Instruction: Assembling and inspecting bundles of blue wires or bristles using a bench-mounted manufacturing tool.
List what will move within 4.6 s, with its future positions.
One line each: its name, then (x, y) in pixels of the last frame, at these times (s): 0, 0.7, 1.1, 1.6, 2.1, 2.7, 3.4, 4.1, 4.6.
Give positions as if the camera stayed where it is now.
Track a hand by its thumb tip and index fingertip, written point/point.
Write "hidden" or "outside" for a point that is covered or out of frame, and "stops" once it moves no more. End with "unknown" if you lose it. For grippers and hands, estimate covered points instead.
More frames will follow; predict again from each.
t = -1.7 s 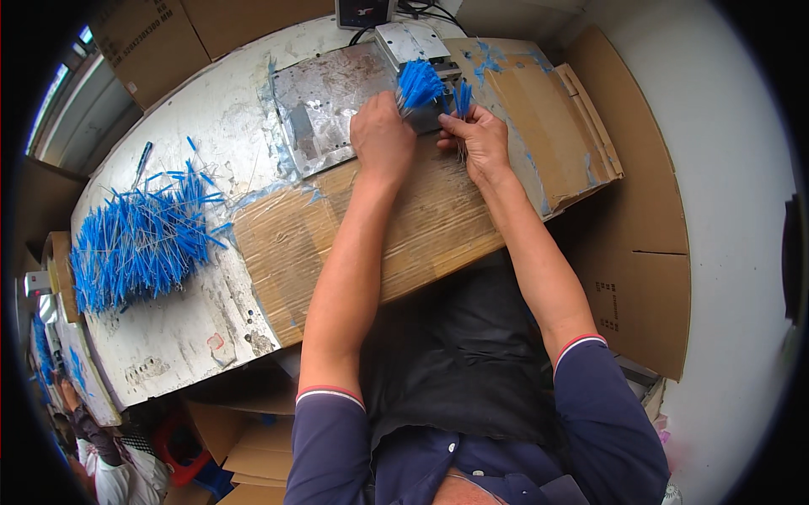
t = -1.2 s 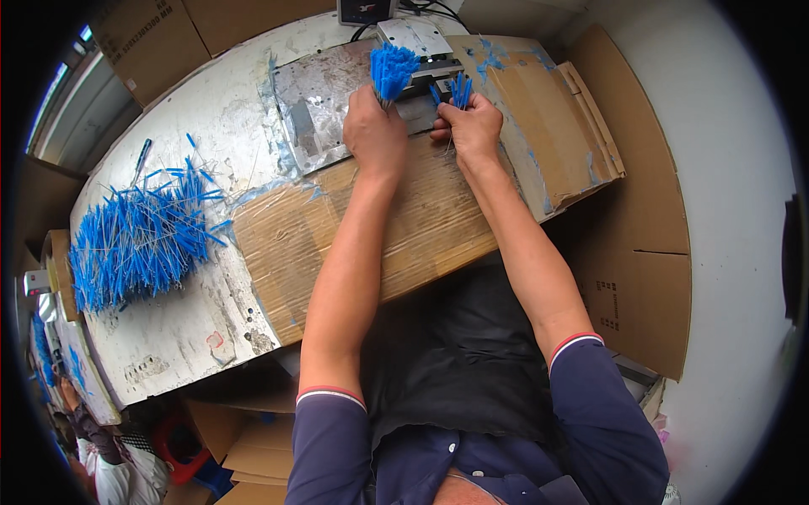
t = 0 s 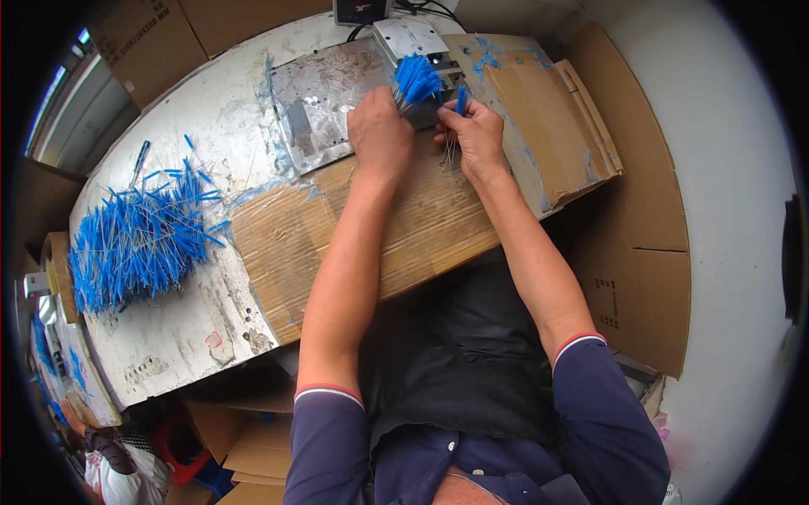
large bundle of blue-tipped wires: (413, 85) (393, 78) (404, 80) (409, 81) (395, 78) (395, 76) (407, 82) (385, 76) (411, 84)
small bunch of blue-tipped wires: (459, 107) (453, 95) (455, 96) (468, 107) (460, 99) (451, 89) (455, 103) (451, 96) (443, 104)
left hand: (396, 106)/(390, 99) (385, 103)/(380, 95) (390, 104)/(385, 100) (393, 101)/(388, 101) (382, 105)/(380, 93) (385, 101)/(378, 88) (391, 105)/(386, 100) (379, 103)/(373, 93) (397, 105)/(390, 101)
right hand: (438, 109)/(443, 107) (434, 97)/(440, 99) (436, 95)/(439, 98) (442, 109)/(448, 113) (438, 106)/(445, 108) (428, 94)/(442, 97) (436, 112)/(440, 110) (436, 99)/(436, 98) (434, 106)/(435, 102)

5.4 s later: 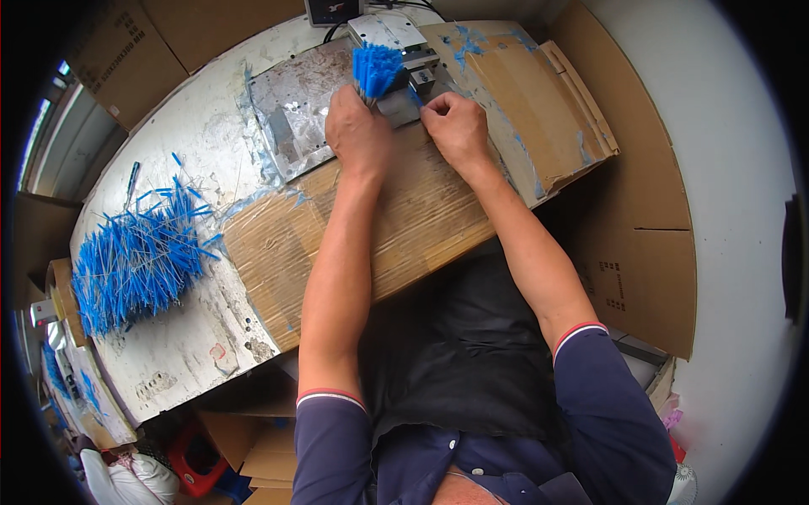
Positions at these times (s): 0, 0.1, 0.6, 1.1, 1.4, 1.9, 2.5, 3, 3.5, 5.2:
large bundle of blue-tipped wires: (375, 74) (363, 73) (368, 73) (389, 83) (383, 87) (360, 122) (378, 157) (379, 146) (405, 148) (128, 436)
left hand: (370, 101)/(363, 99) (363, 103)/(353, 94) (366, 100)/(359, 91) (373, 111)/(370, 101) (368, 114)/(366, 102) (393, 132)/(392, 121) (392, 147)/(380, 134) (365, 151)/(361, 144) (389, 159)/(386, 150) (156, 433)/(154, 443)
right hand: (425, 110)/(428, 112) (420, 102)/(423, 106) (416, 93)/(418, 99) (435, 80)/(431, 92) (446, 73)/(426, 87) (427, 64)/(407, 53) (352, 135)/(342, 122) (354, 162)/(355, 95) (388, 122)/(384, 114) (395, 149)/(387, 151)

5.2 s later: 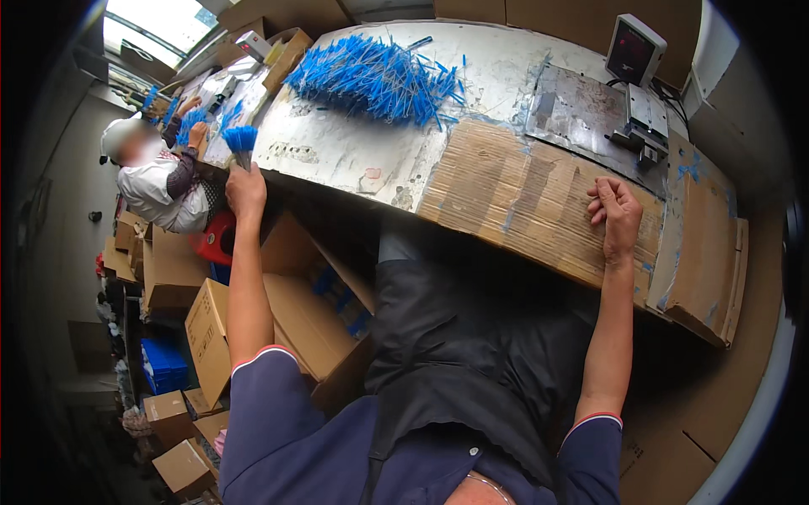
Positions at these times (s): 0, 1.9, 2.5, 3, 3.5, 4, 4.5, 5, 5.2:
large bundle of blue-tipped wires: (241, 146) (213, 176) (400, 216) (459, 252) (426, 222) (233, 144) (300, 176) (210, 146) (297, 182)
left hand: (261, 169)/(249, 172) (247, 168)/(239, 176) (405, 236)/(409, 254) (464, 285)/(457, 302) (420, 244)/(409, 238) (247, 158)/(237, 165) (271, 179)/(264, 182) (228, 156)/(219, 165) (292, 199)/(282, 198)
right hand: (602, 180)/(596, 180) (599, 182)/(595, 181) (445, 210)/(453, 180) (449, 247)/(438, 215) (442, 193)/(451, 181) (517, 177)/(520, 171) (514, 177)/(514, 174) (517, 178)/(516, 174) (505, 174)/(504, 171)

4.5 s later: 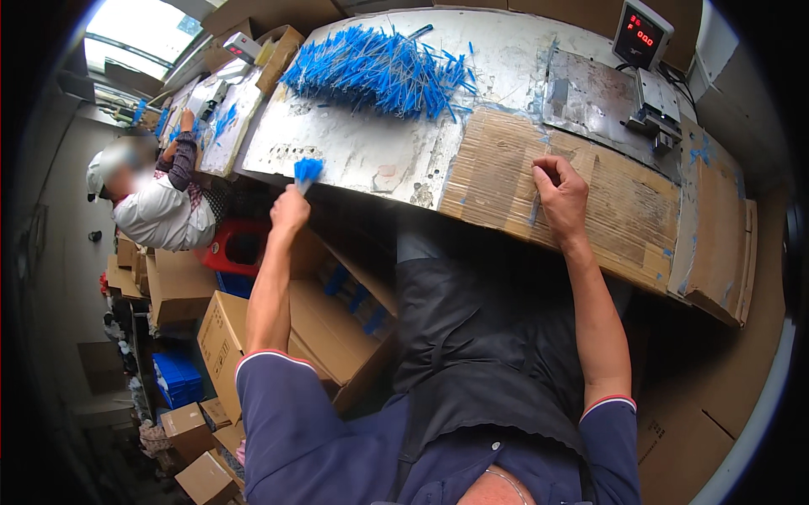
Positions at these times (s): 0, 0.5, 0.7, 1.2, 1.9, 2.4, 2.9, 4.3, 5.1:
large bundle of blue-tipped wires: (306, 175) (207, 152) (303, 181) (415, 138) (462, 132) (492, 130) (540, 151) (579, 155) (586, 157)
left hand: (275, 181)/(267, 185) (227, 161)/(217, 171) (299, 200)/(288, 200) (442, 155)/(445, 163) (500, 140)/(502, 122) (516, 141)/(515, 136) (566, 174)/(573, 171) (568, 143)/(571, 143) (566, 149)/(575, 148)
right hand: (538, 167)/(537, 164) (541, 167)/(539, 163) (529, 164)/(527, 161) (458, 99)/(451, 85) (456, 144)/(463, 120) (546, 102)/(539, 94) (539, 194)/(527, 173) (567, 164)/(564, 153) (574, 164)/(571, 149)

